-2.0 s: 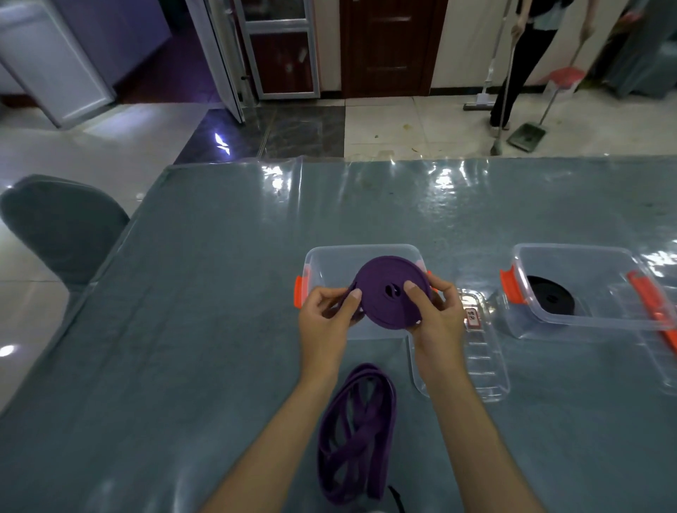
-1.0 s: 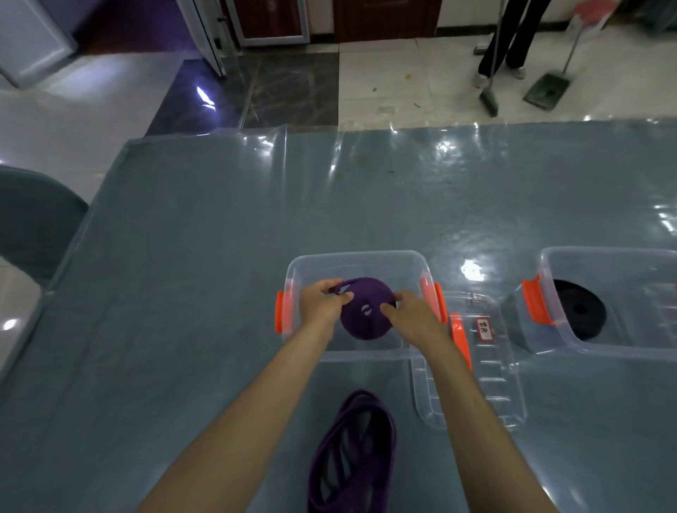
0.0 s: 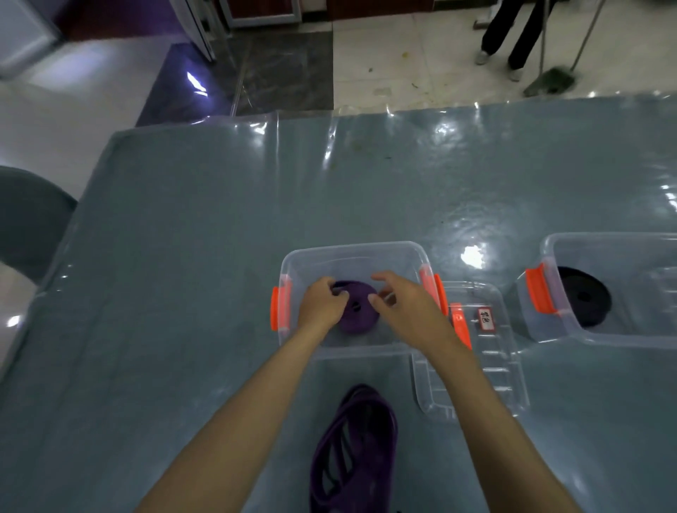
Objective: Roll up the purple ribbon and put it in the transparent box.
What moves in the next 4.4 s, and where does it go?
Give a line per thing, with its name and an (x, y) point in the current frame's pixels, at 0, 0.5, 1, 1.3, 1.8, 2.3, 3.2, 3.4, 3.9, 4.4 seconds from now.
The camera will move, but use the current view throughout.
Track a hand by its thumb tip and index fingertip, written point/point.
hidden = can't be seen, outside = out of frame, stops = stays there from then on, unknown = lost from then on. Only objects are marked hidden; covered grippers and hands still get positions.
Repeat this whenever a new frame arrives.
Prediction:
rolled purple ribbon: (355, 307) (354, 332) stops
long purple ribbon: (354, 453) (356, 449) (357, 435) (358, 414) (352, 403) (338, 433) (327, 416) (330, 413) (350, 391) (357, 370)
left hand: (342, 292)/(337, 288) (333, 426)/(337, 401) (300, 451)/(290, 448) (284, 432)/(272, 432) (278, 456)/(272, 397) (352, 492)/(368, 477) (310, 488)/(297, 467) (311, 461)/(291, 455) (343, 427)/(327, 431) (351, 417)/(373, 393)
right hand: (372, 296)/(373, 276) (393, 425)/(388, 406) (403, 449)/(406, 445) (416, 442)/(412, 433) (409, 450)/(408, 432) (379, 487)/(372, 447) (422, 444)/(431, 411) (432, 448)/(444, 395) outside/(395, 454) (362, 478)/(334, 420)

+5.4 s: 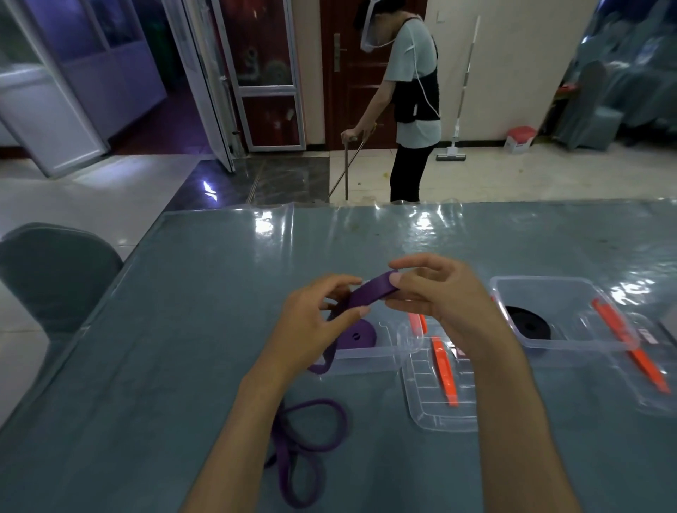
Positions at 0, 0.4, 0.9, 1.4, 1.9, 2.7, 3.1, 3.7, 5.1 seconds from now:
long purple ribbon: (352, 307) (355, 301) (360, 291) (365, 284) (370, 281) (373, 276) (377, 260) (378, 241) (378, 234)
left hand: (365, 309)/(362, 284) (366, 298)/(357, 282) (376, 293)/(361, 274) (370, 290)/(363, 269) (375, 294)/(375, 275) (365, 277)/(368, 261) (368, 254)/(366, 247) (369, 239)/(371, 207) (368, 246)/(362, 212)
right hand: (393, 278)/(390, 267) (377, 276)/(382, 268) (384, 277)/(376, 290) (385, 278)/(381, 289) (381, 276)/(374, 272) (394, 270)/(396, 265) (393, 262)/(396, 244) (387, 248)/(399, 228) (397, 240)/(404, 231)

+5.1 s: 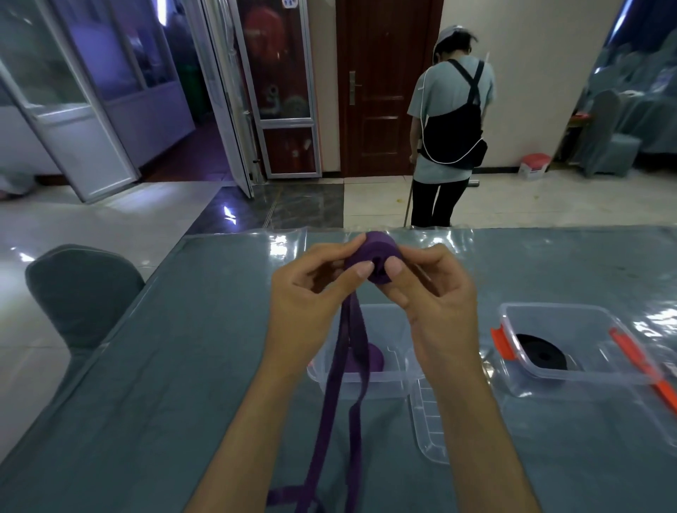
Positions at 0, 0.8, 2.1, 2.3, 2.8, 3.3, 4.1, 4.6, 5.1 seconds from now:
long purple ribbon: (373, 259) (379, 278) (394, 271) (386, 277) (389, 276) (378, 287) (380, 291) (405, 274) (390, 276)
left hand: (364, 270)/(359, 239) (373, 284)/(359, 259) (375, 283)/(367, 260) (378, 274)/(367, 252) (370, 290)/(360, 263) (362, 279)/(364, 250) (362, 284)/(354, 263) (384, 285)/(378, 244) (374, 272)/(363, 237)
right hand: (390, 265)/(398, 257) (395, 276)/(414, 268) (412, 267)/(421, 253) (399, 278)/(418, 268) (403, 276)/(417, 251) (392, 287)/(414, 278) (394, 288)/(420, 279) (422, 277)/(438, 253) (407, 270)/(427, 253)

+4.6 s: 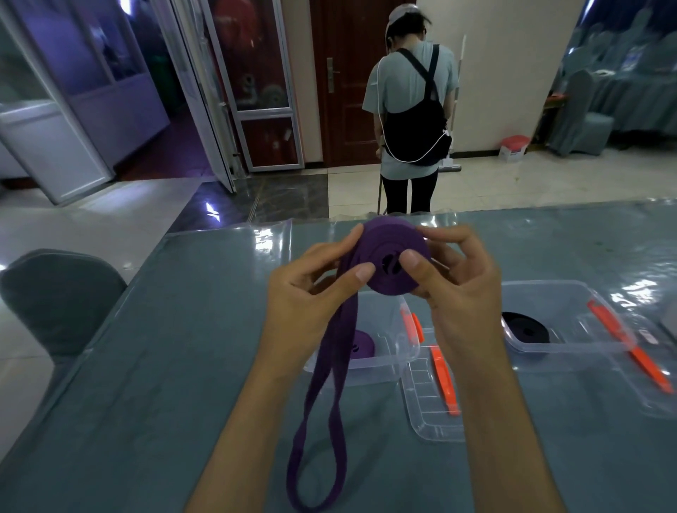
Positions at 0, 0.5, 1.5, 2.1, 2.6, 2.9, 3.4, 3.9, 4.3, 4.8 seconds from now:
long purple ribbon: (388, 257) (374, 259) (357, 263) (366, 268) (360, 273) (368, 260) (377, 273) (369, 300) (364, 302) (382, 298)
left hand: (367, 269)/(359, 228) (357, 257)/(344, 222) (343, 257)/(335, 233) (345, 271)/(340, 244) (345, 271)/(338, 244) (345, 271)/(336, 234) (360, 268)/(349, 238) (362, 289)/(355, 253) (349, 315)/(331, 260) (319, 379)/(316, 364)
right hand: (405, 258)/(420, 234) (389, 253)/(410, 235) (374, 263)/(383, 213) (379, 265)/(383, 227) (378, 266)/(394, 251) (383, 260)/(400, 237) (391, 265)/(407, 246) (381, 294)/(376, 245) (373, 299)/(365, 264) (392, 296)/(387, 259)

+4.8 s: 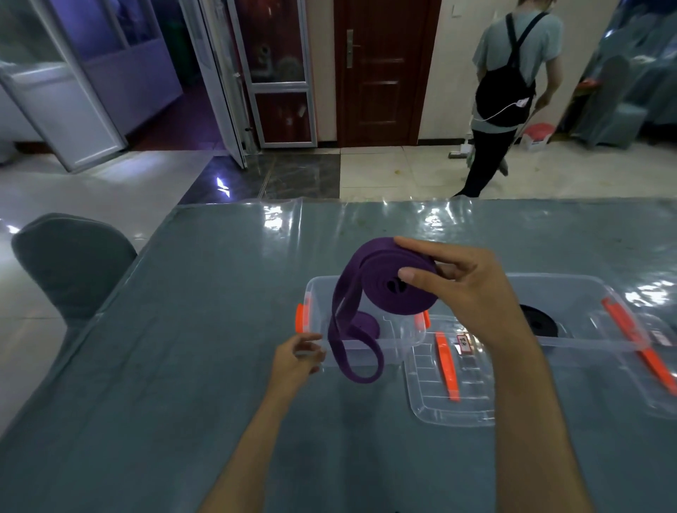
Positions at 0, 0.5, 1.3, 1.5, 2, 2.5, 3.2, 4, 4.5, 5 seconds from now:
long purple ribbon: (395, 278) (394, 269) (413, 266) (418, 268) (424, 266) (428, 267) (404, 276) (368, 302) (379, 299) (384, 307)
left hand: (323, 356)/(321, 342) (352, 417)/(356, 398) (321, 354)/(324, 349) (298, 344)/(306, 339) (295, 360)/(295, 352) (274, 346)/(284, 349) (307, 325)/(304, 313) (360, 302)/(351, 269) (355, 293)/(356, 262) (369, 305)/(357, 275)
right hand: (406, 277)/(403, 238) (410, 263)/(412, 225) (423, 259)/(429, 226) (426, 261)/(434, 230) (431, 258)/(440, 228) (438, 258)/(448, 229) (419, 274)/(420, 238) (384, 292)/(375, 262) (385, 291)/(401, 267) (391, 295)/(398, 261)

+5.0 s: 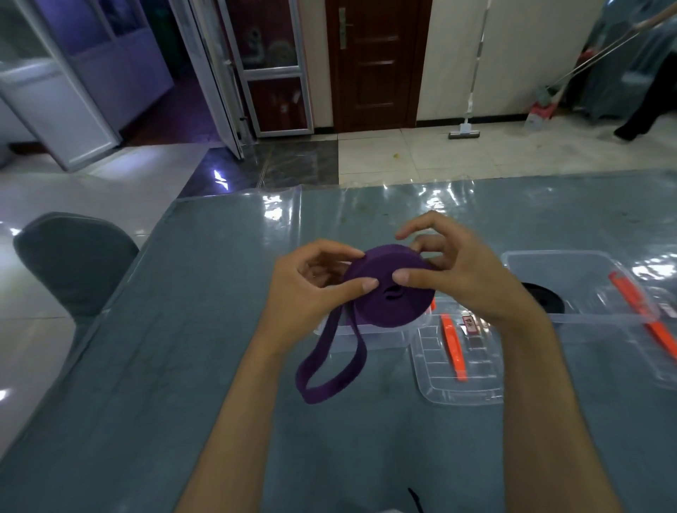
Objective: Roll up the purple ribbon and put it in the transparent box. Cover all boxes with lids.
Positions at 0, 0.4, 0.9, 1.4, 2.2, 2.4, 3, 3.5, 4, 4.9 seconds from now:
long purple ribbon: (389, 288) (386, 286) (374, 294) (390, 306) (404, 314) (401, 308) (381, 294) (383, 284) (370, 286) (366, 309)
left hand: (374, 287)/(360, 257) (369, 280)/(368, 249) (353, 286)/(349, 259) (370, 291)/(366, 271) (372, 302)/(364, 287) (358, 297)/(364, 285) (350, 293)/(344, 282) (348, 282)/(338, 274) (349, 285)/(341, 280) (354, 301)/(347, 298)
right hand: (396, 276)/(401, 241) (400, 281)/(390, 243) (393, 293)/(400, 267) (397, 301)/(410, 270) (399, 299)/(414, 268) (396, 293)/(414, 267) (386, 284)/(409, 269) (389, 281)/(392, 257) (382, 289)/(389, 282) (378, 309)/(383, 315)

